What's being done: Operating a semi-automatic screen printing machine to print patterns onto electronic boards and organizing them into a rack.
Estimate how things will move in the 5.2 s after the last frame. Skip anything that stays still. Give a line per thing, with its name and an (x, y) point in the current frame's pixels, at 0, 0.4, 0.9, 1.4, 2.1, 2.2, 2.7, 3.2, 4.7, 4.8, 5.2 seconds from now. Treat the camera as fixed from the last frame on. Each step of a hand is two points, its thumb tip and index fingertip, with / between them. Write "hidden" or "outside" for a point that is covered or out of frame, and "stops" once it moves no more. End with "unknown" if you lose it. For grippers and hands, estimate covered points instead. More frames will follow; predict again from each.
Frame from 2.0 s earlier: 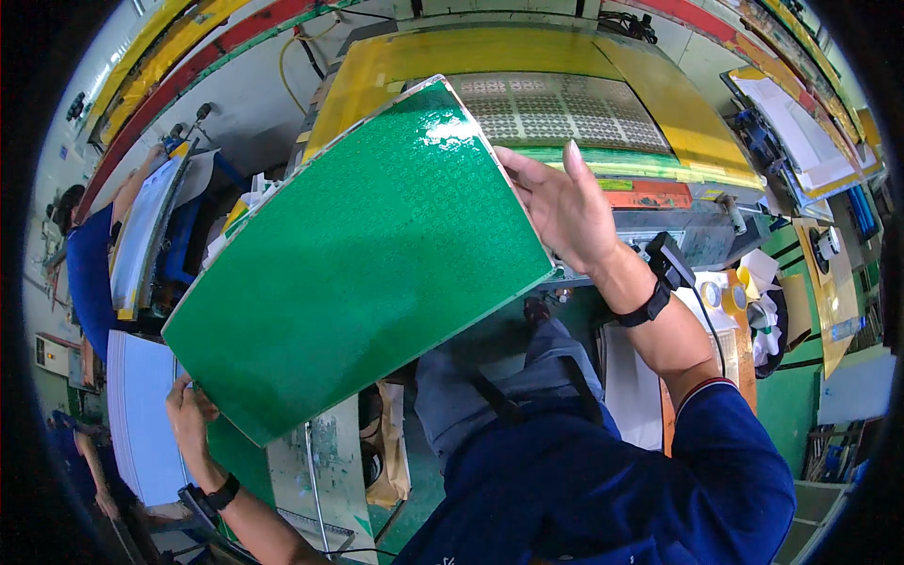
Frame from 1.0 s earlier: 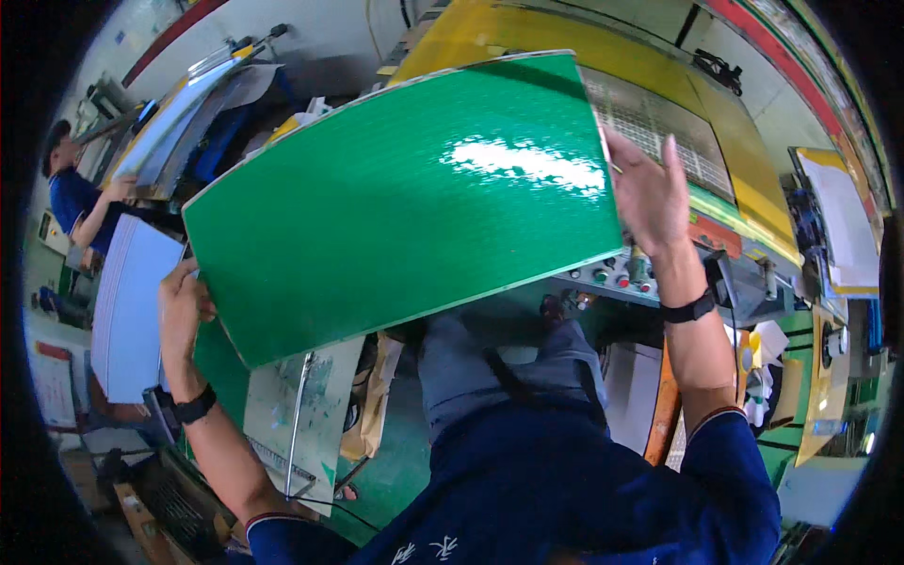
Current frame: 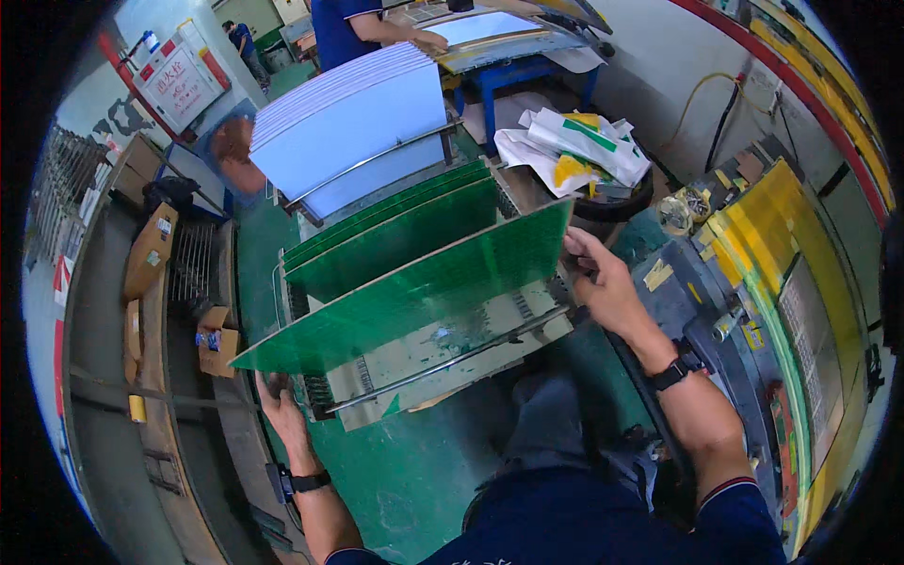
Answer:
glossy green circuit board: (417, 292) (420, 333) (419, 323) stops
green circuit board with small square mark: (403, 243) (403, 243) (403, 243) (392, 231) (429, 150) (476, 162) (631, 205) (670, 236) (660, 285) (662, 291) (685, 304)
left hand: (285, 390)/(257, 364) (295, 393)/(280, 370) (277, 309)/(270, 292) (283, 297)/(275, 271) (182, 206)/(191, 182) (209, 182)/(223, 157) (295, 116)/(318, 94) (312, 120)/(334, 89) (468, 81)/(486, 70) (463, 88)/(483, 76) (452, 107)/(472, 84)
right hand: (583, 280)/(571, 233) (577, 294)/(565, 265) (503, 203)/(506, 185) (497, 198)/(494, 169) (602, 56)/(587, 30) (665, 70)/(637, 39) (860, 220)/(813, 157) (875, 319)/(852, 230) (852, 351)/(834, 311) (852, 354)/(835, 312) (855, 381)/(847, 327)

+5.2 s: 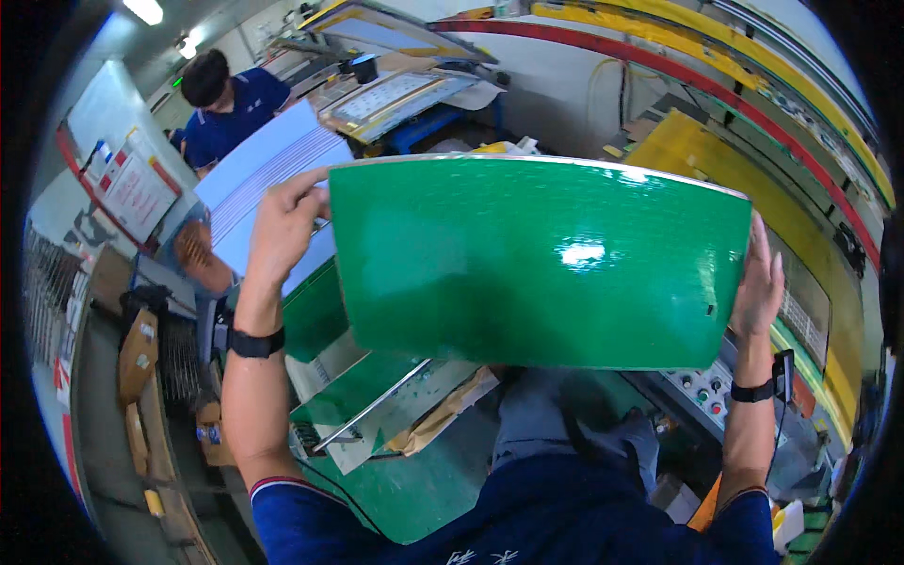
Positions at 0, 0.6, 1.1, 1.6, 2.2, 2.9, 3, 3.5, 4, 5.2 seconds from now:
green circuit board with small square mark: (537, 264) (547, 210) (510, 190) (511, 179) (506, 187) (478, 208) (474, 210) (478, 209) (482, 213) (480, 223)
left hand: (319, 194)/(331, 174) (248, 208)/(258, 197) (237, 282)/(232, 256) (247, 289)/(237, 267) (266, 298)/(255, 277) (263, 324)/(253, 302) (263, 324)/(254, 302) (263, 322)/(251, 300) (270, 320)/(258, 300) (263, 324)/(253, 302)
right hand: (781, 248)/(750, 209) (709, 256)/(726, 200) (660, 297)/(698, 243) (654, 300)/(692, 256) (646, 306)/(684, 263) (623, 317)/(653, 276) (621, 314)/(651, 273) (618, 306)/(647, 266) stops

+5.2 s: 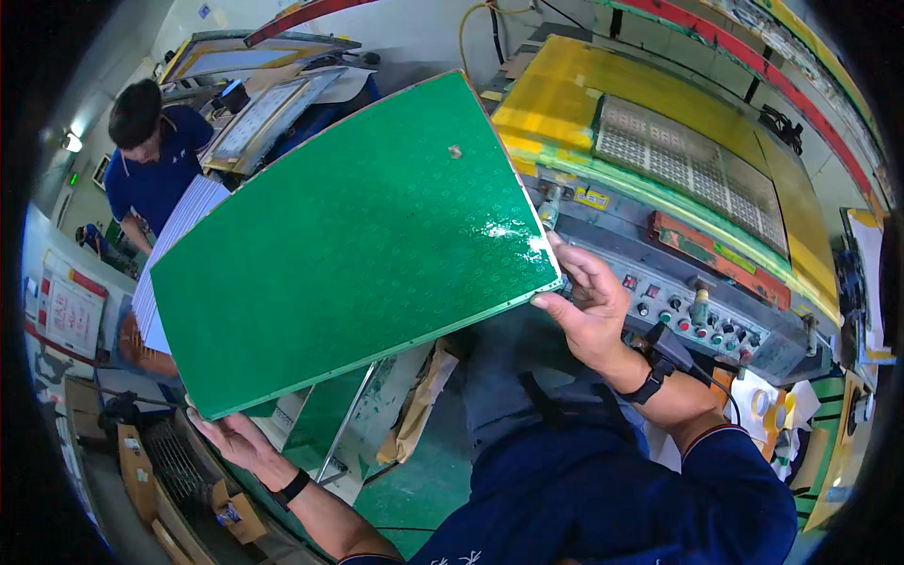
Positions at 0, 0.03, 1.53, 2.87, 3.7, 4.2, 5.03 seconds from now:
green circuit board with small square mark: (353, 251) (352, 252) (191, 390) (183, 344) (501, 201) stops
left hand: (205, 422)/(190, 403) (205, 423)/(190, 404) (164, 454)/(159, 442) (185, 441)/(176, 435) (254, 390)/(261, 378) (570, 256)/(571, 244) (609, 139)/(610, 127)
right hand: (536, 302)/(557, 248) (536, 302)/(556, 248) (286, 187)/(291, 169) (257, 231)/(253, 211) (357, 273)/(348, 260) (793, 298)/(790, 297) (784, 217)/(789, 217)

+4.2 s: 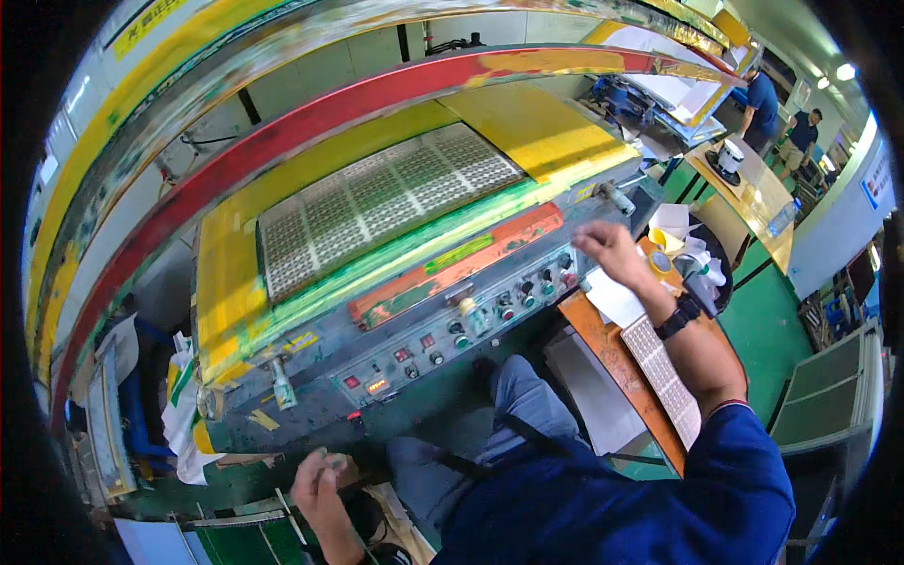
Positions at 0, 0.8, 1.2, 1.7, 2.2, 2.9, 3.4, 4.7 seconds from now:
left hand: (326, 471)/(321, 455) (275, 318)/(268, 302) (280, 327)/(275, 321) (282, 322)/(273, 307) (263, 309)/(254, 292) (389, 429)/(387, 414) (403, 434)/(400, 418) (92, 323)/(113, 318)
right hand: (577, 240)/(574, 239) (510, 158)/(516, 152) (504, 155)/(516, 152) (497, 153)/(514, 149) (556, 147)/(568, 153) (615, 203)/(613, 208) (619, 212)/(627, 197) (589, 161)/(575, 124)

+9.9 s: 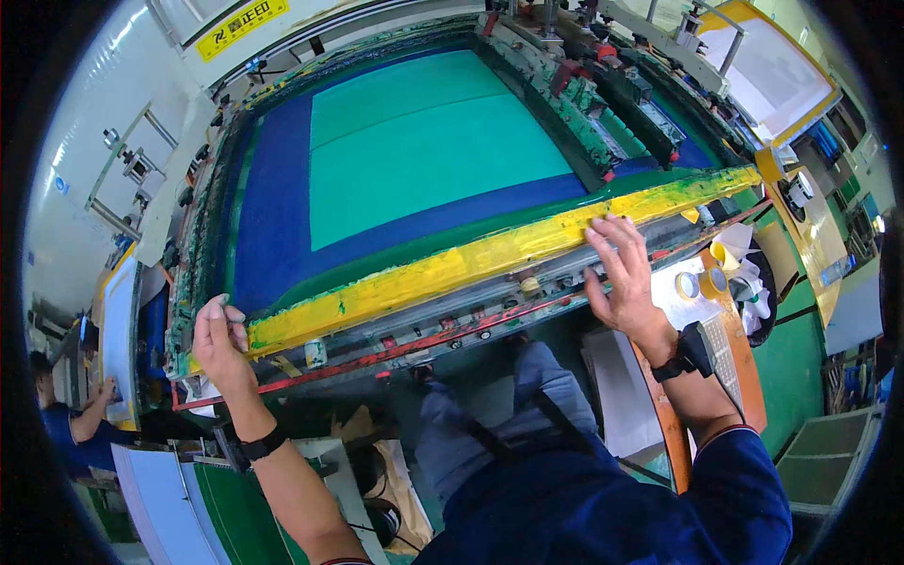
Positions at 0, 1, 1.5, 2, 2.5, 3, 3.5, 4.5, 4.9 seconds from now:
copper-patterned circuit board: hidden hidden (440, 205) (471, 207) (508, 216) (612, 298) (542, 326) (469, 275) (444, 201)
left hand: (214, 307)/(223, 297) (354, 373)/(356, 361) (310, 252)/(314, 248) (330, 214)/(332, 215) (292, 280)/(293, 270) (287, 342)/(295, 335) (296, 380)/(292, 359) (277, 354)/(270, 318) (319, 233)/(313, 216)
right hand: (601, 267)/(594, 230) (595, 293)/(582, 268) (571, 298)/(566, 281) (613, 190)/(607, 180) (614, 134)/(578, 134) (672, 213)/(607, 197) (655, 299)/(621, 248) (614, 210)/(593, 211) (597, 163)/(595, 168)

